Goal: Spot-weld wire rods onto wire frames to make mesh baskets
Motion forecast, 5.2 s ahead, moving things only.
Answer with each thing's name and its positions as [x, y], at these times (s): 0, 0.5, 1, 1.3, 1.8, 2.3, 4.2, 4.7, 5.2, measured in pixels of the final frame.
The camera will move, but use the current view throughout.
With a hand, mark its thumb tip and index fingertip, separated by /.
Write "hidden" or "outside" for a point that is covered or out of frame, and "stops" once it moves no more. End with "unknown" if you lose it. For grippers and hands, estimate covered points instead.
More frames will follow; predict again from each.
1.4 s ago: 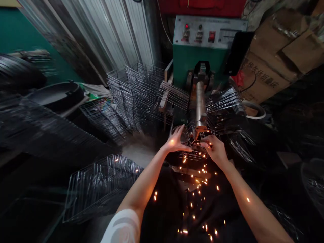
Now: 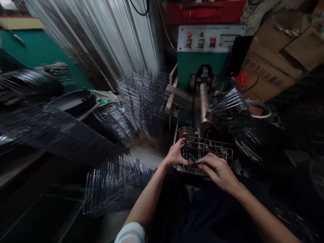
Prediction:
wire mesh basket: [207, 155] [216, 151] [216, 150] [216, 149] [211, 142] [205, 141] [208, 142] [205, 147] [204, 149]
left hand: [191, 163]/[187, 140] [201, 161]/[197, 138] [203, 159]/[196, 137] [203, 158]/[197, 136] [201, 148]/[194, 131] [200, 143]/[193, 126] [203, 146]/[198, 130] [198, 155]/[193, 136] [196, 160]/[190, 141]
right hand: [201, 165]/[196, 164] [209, 162]/[200, 156] [208, 158]/[202, 154] [208, 156]/[202, 153] [205, 146]/[203, 143] [206, 139]/[206, 139] [273, 208]/[273, 206] [264, 195]/[264, 194] [276, 200]/[275, 204]

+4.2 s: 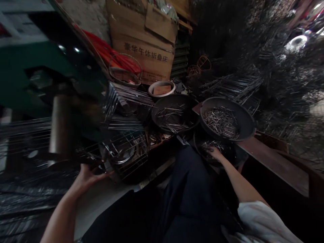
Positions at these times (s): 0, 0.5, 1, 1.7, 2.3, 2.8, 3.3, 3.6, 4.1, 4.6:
wire mesh basket: [123, 157] [125, 163] [125, 165] [108, 186] [113, 180] [107, 177] [104, 174] [102, 172] [100, 168] [99, 201]
left hand: [113, 169]/[100, 154] [118, 181]/[98, 166] [119, 188]/[101, 173] [110, 208]/[88, 189] [111, 207]/[88, 188] [107, 203]/[82, 187] [101, 194]/[80, 178] [95, 189]/[80, 172] [101, 189]/[83, 168] unknown
right hand: [205, 151]/[206, 149] [198, 148]/[199, 146] [202, 147]/[204, 149] [106, 190]/[116, 183] [124, 182]/[113, 186] [115, 180]/[107, 182] [103, 173]/[113, 167] [104, 163]/[112, 160] [103, 163]/[106, 165] [115, 186]/[125, 175]

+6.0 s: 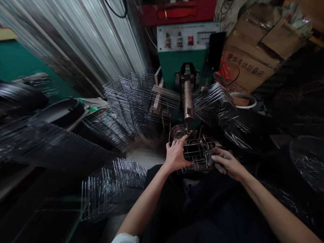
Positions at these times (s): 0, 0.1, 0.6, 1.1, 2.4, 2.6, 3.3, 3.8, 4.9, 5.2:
wire mesh basket: [196, 155] [196, 155] [198, 154] [196, 153] [188, 140] [187, 138] [187, 134] [188, 162] [191, 144] [190, 143]
left hand: [192, 163]/[187, 135] [192, 163]/[187, 135] [193, 162]/[188, 141] [192, 160]/[187, 143] [188, 144]/[180, 128] [186, 139]/[179, 124] [177, 150]/[167, 130] [180, 169]/[176, 143] [187, 151]/[180, 125] [186, 148]/[180, 122]
right hand: [210, 156]/[210, 156] [211, 157]/[209, 157] [203, 160]/[198, 158] [199, 160]/[195, 159] [195, 142]/[193, 141] [193, 137]/[194, 138] [217, 141]/[224, 137] [202, 164]/[198, 164] [196, 148]/[189, 146] [195, 144]/[191, 140]

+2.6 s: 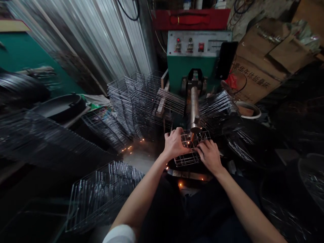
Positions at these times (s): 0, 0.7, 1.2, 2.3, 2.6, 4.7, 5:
wire mesh basket: [190, 147] [190, 142] [191, 174] [194, 154] [194, 152] [192, 168] [193, 171]
left hand: [190, 148]/[183, 131] [178, 158]/[169, 135] [180, 180]/[178, 151] [190, 161]/[185, 132] [189, 158]/[184, 130] [187, 175]/[184, 147] [190, 178]/[190, 145]
right hand: [197, 146]/[197, 147] [223, 154]/[230, 149] [209, 180]/[203, 179] [200, 159]/[192, 155] [199, 154]/[195, 150] [280, 184]/[263, 178] [201, 179]/[200, 179]

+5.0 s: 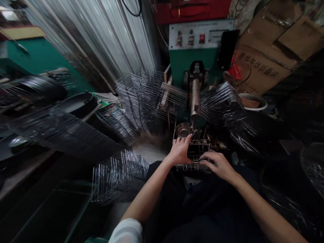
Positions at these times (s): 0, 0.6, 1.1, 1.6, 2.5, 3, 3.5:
wire mesh basket: [193, 156] [198, 147] [194, 141] [192, 139] [193, 132] [194, 129] [201, 130]
left hand: [192, 163]/[191, 134] [193, 156]/[189, 124] [193, 146]/[187, 115] [192, 141]/[187, 111] [189, 129]/[187, 109] [182, 113]/[184, 108] [194, 135]/[193, 138]
right hand: [201, 161]/[200, 163] [203, 154]/[195, 150] [201, 144]/[194, 142] [198, 138]/[198, 138] [204, 118]/[204, 118] [202, 112]/[204, 113] [220, 125]/[222, 127]

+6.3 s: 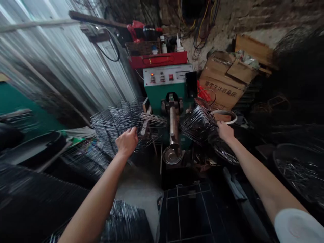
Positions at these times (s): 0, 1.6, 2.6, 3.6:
rectangular wire frame: [190, 213] [202, 220] [205, 237] outside
rectangular wire frame: hidden [227, 186] [207, 232] [171, 220]
left hand: [137, 134]/[137, 133] [173, 212]/[172, 201] [177, 231]/[175, 210] outside
right hand: [218, 128]/[217, 126] [265, 172]/[257, 157] [235, 229]/[227, 211] [222, 221]/[227, 177]

